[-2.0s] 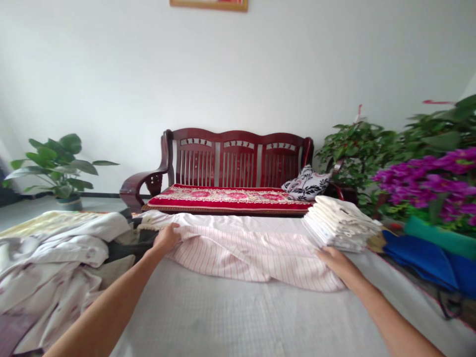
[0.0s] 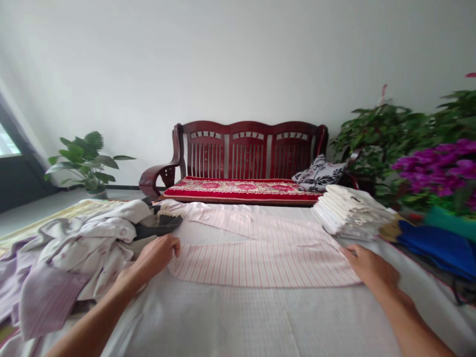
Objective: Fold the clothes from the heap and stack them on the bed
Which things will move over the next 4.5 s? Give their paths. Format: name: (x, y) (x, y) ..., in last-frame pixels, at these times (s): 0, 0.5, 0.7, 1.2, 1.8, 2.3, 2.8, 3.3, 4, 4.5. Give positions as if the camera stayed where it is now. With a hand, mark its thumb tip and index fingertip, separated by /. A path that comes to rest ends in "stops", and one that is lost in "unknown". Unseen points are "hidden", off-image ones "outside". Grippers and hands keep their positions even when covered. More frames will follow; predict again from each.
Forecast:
pink striped pants: (268, 254) (267, 252) (264, 251) (263, 252) (268, 250) (264, 250) (266, 253) (260, 251) (272, 256) (251, 251)
left hand: (168, 251)/(176, 256) (199, 222)/(205, 220) (197, 214)/(194, 213) (195, 210)/(197, 205) (266, 232)/(264, 220) (227, 218)/(225, 210) (215, 217)/(214, 209) (214, 217)/(213, 208) (270, 237)/(269, 228) (304, 274)/(303, 251)

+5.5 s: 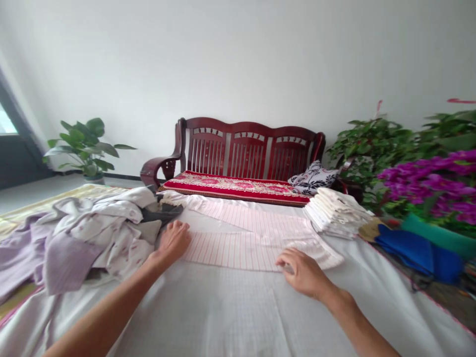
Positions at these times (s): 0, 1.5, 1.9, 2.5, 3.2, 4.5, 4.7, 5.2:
pink striped pants: (253, 244) (260, 253) (261, 259) (256, 257) (251, 257) (253, 257) (255, 255) (261, 253)
left hand: (188, 234)/(188, 230) (243, 239)/(241, 246) (271, 247)/(264, 244) (249, 247)/(247, 244) (203, 256)/(200, 258) (220, 298)/(223, 267) (204, 300)/(210, 272) (246, 285)/(249, 261)
right hand: (291, 269)/(279, 269) (305, 252)/(296, 247) (303, 250)/(292, 241) (293, 258)/(284, 246) (294, 257)/(284, 245) (291, 258)/(285, 244) (298, 253)/(291, 244) (303, 257)/(305, 243)

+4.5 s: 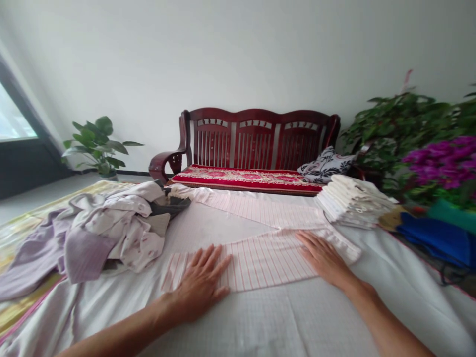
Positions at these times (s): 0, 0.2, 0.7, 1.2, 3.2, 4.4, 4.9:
pink striped pants: (262, 248) (264, 246) (271, 243) (268, 243) (255, 220) (256, 211) (259, 204)
left hand: (229, 287)/(232, 257) (214, 288)/(220, 262) (256, 275)/(258, 251) (252, 278)/(257, 253) (190, 204)/(188, 210) (205, 195)/(204, 196) (205, 179)/(206, 179)
right hand: (302, 249)/(296, 235) (309, 244)/(302, 235) (315, 247)/(317, 233) (312, 248)/(308, 232) (352, 240)/(343, 240) unknown

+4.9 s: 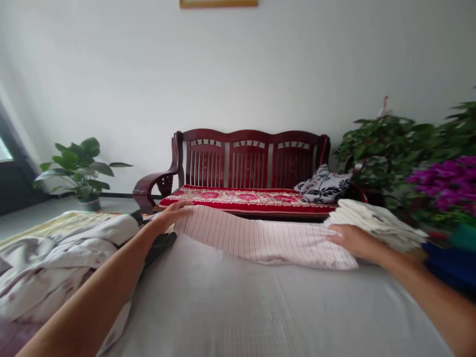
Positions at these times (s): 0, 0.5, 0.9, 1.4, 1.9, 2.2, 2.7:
pink striped pants: (260, 241) (264, 242) (257, 223) (262, 271) (270, 271) (264, 269) (262, 270)
left hand: (194, 211)/(195, 208) (177, 212)/(174, 214) (171, 212)/(171, 209) (160, 271)/(167, 274) (197, 255)/(209, 252) (254, 233)/(258, 235) (277, 237)/(269, 247)
right hand: (325, 235)/(332, 238) (359, 241)/(371, 247) (355, 232)/(345, 230) (375, 300)/(365, 297) (360, 271)/(346, 267) (333, 263)/(322, 251) (331, 266)/(320, 256)

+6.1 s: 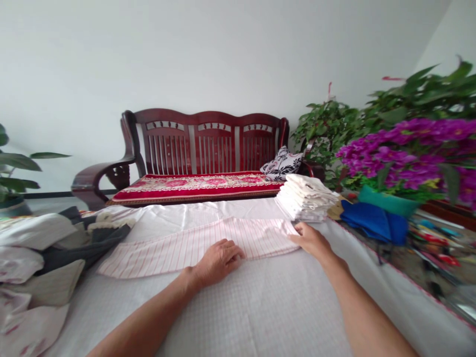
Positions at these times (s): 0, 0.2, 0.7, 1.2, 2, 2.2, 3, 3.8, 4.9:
left hand: (238, 259)/(243, 260) (241, 263)/(244, 265) (185, 259)/(193, 256) (122, 249)/(127, 246) (120, 243)/(128, 243) (137, 243)/(144, 240) (144, 267)/(150, 269) (137, 276)/(146, 275) (177, 266)/(178, 268)
right hand: (291, 234)/(295, 232) (288, 222)/(288, 222) (261, 244)/(258, 228) (260, 243)/(258, 229) (260, 242)/(258, 229) (259, 242)/(256, 233) (241, 255)/(243, 259) (242, 256)/(244, 262) (287, 249)/(281, 250)

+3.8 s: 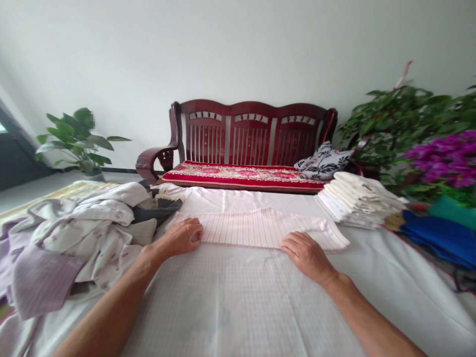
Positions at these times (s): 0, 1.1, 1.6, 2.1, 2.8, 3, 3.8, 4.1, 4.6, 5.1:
pink striped pants: (249, 229) (249, 228) (249, 229) (232, 225) (238, 225) (237, 225) (244, 231) (242, 226) (239, 225) (236, 227)
left hand: (192, 240)/(198, 241) (224, 240)/(223, 242) (224, 240)/(223, 242) unknown
right hand: (283, 244)/(283, 250) (330, 249)/(323, 248) (334, 251)/(328, 256) (306, 228)/(301, 215) (326, 233)/(324, 222) (336, 232)/(340, 230) (342, 217)/(335, 210) (339, 232)/(326, 226) (338, 237)/(338, 237) (333, 235)/(334, 222)

